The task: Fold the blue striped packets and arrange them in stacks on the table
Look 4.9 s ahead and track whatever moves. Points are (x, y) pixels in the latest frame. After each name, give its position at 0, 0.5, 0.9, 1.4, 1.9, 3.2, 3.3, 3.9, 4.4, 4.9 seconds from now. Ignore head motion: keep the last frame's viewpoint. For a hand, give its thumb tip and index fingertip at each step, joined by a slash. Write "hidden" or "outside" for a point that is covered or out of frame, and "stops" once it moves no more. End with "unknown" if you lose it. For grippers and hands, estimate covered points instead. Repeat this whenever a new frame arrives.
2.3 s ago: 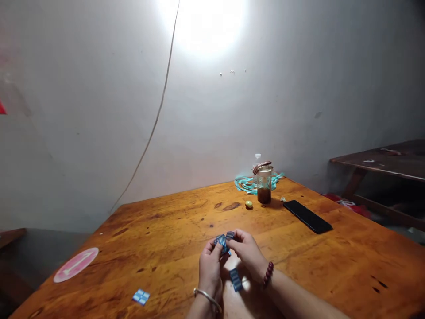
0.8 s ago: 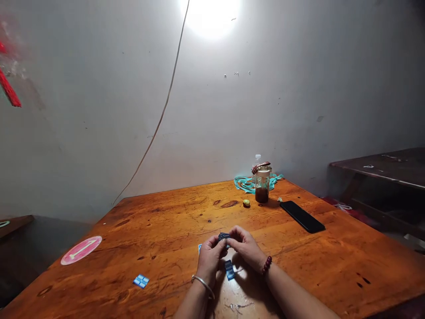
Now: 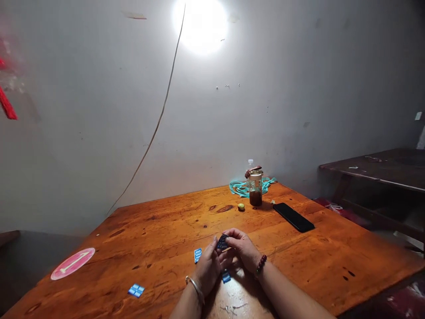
blue striped packet stack: (222, 242) (220, 245) (221, 245) (225, 242) (222, 243) (221, 241) (223, 241) (250, 259) (249, 263) (247, 262)
left hand: (219, 238)/(228, 238) (221, 240)/(225, 242) (221, 240)/(225, 243) (225, 241)/(226, 242) (220, 238)/(225, 242) (223, 241)/(225, 245) (224, 241)/(226, 244) (206, 232)/(206, 227) (206, 233)/(206, 229) (204, 231)/(207, 232)
right hand: (226, 239)/(225, 238) (224, 242)/(216, 234) (224, 243)/(218, 241) (228, 238)/(228, 240) (225, 240)/(221, 241) (224, 240)/(225, 241) (226, 237)/(227, 241) (253, 257)/(251, 257) (252, 257)/(248, 258) (250, 252)/(247, 253)

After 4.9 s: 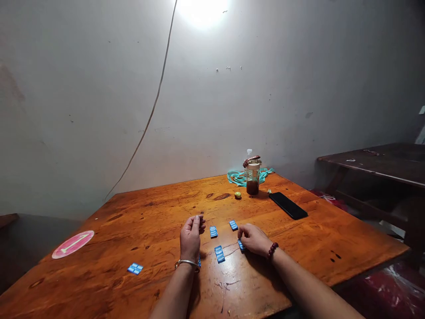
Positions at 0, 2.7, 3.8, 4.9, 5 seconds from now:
left hand: (200, 217)/(203, 218) (174, 220)/(178, 222) (223, 241)/(215, 221) (219, 235)/(209, 216) (219, 236)/(210, 217)
right hand: (244, 236)/(241, 237) (244, 219)/(243, 216) (220, 232)/(216, 223) (222, 229)/(221, 219) (222, 229)/(221, 219)

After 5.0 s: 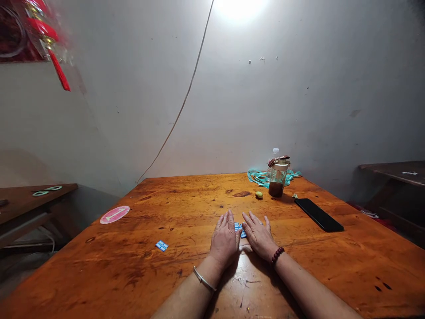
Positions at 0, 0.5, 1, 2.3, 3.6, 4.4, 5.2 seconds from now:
pile of blue striped packets: (240, 230) (240, 231) (236, 235) (239, 235) (236, 234) (234, 237) (241, 240)
left hand: (240, 230)/(232, 210) (241, 231)/(237, 223) (239, 239)/(238, 227) (225, 225)/(226, 219) (227, 234)/(230, 233) (227, 229)/(227, 221) (239, 251)/(239, 239)
right hand: (244, 225)/(242, 215) (243, 226)/(242, 215) (239, 243)/(233, 228) (252, 225)/(248, 217) (245, 236)/(243, 239) (243, 235)/(239, 227) (249, 240)/(247, 226)

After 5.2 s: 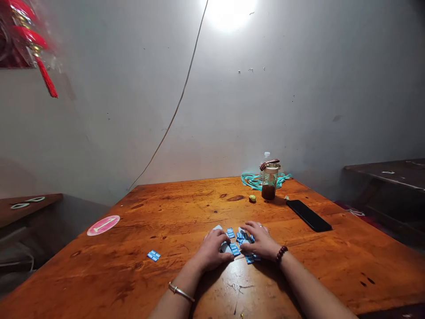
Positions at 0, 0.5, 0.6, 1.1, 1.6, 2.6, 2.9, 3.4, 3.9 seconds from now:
pile of blue striped packets: (234, 245) (237, 245) (238, 245) (239, 242) (230, 242) (228, 243) (229, 243) (228, 244) (220, 246)
left hand: (233, 256)/(233, 244) (220, 231)/(222, 231) (223, 233)/(225, 233) (234, 244)/(235, 246) (219, 230)/(221, 226) (217, 232)/(216, 226) (218, 233)/(216, 229) (214, 230)/(214, 234) (214, 230)/(214, 231)
right hand: (243, 244)/(241, 230) (249, 225)/(246, 224) (251, 228)/(249, 225) (251, 236)/(248, 234) (241, 241)/(240, 232) (240, 239)/(240, 237) (243, 229)/(243, 236) (244, 231)/(244, 237) (222, 235)/(223, 233)

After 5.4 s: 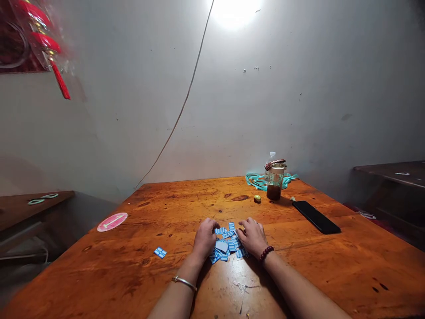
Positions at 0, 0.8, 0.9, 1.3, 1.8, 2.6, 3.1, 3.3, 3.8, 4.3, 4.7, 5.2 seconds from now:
pile of blue striped packets: (226, 244) (228, 245) (227, 246) (225, 243) (235, 244) (237, 244) (238, 242) (240, 243) (233, 244) (231, 246) (236, 244) (236, 243)
left hand: (214, 231)/(221, 230) (214, 227)/(220, 221) (211, 229)/(219, 222) (211, 228)/(218, 230) (214, 224)/(221, 226) (219, 221)/(223, 225) (220, 221)/(224, 227) (230, 226)/(231, 234) (232, 228)/(234, 234) (230, 237)/(227, 240) (224, 235)/(222, 233) (222, 228)/(223, 231)
right hand: (239, 229)/(239, 227) (243, 228)/(236, 224) (240, 230)/(234, 225) (227, 245)/(230, 251) (254, 217)/(251, 219) (255, 231)/(254, 227) (257, 224)/(256, 225) (250, 221)/(248, 216) (236, 237)/(229, 228) (237, 250)/(235, 249) (255, 225)/(253, 224) (256, 228)/(253, 228)

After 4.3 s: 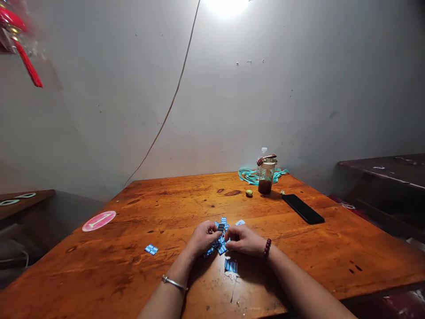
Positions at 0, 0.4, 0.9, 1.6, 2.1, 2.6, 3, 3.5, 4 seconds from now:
left hand: (222, 231)/(218, 234) (216, 229)/(214, 227) (214, 223)/(215, 225) (215, 224)/(215, 226) (215, 224)/(216, 226) (216, 224)/(216, 226) (216, 224)/(216, 227) (207, 220)/(207, 217) (211, 222)/(214, 218)
right hand: (228, 243)/(227, 243) (246, 219)/(244, 218) (247, 221)/(244, 221) (242, 214)/(242, 215) (251, 236)/(247, 229) (248, 231)/(246, 225) (253, 219)/(250, 219) (249, 218)/(246, 212) (240, 220)/(237, 223)

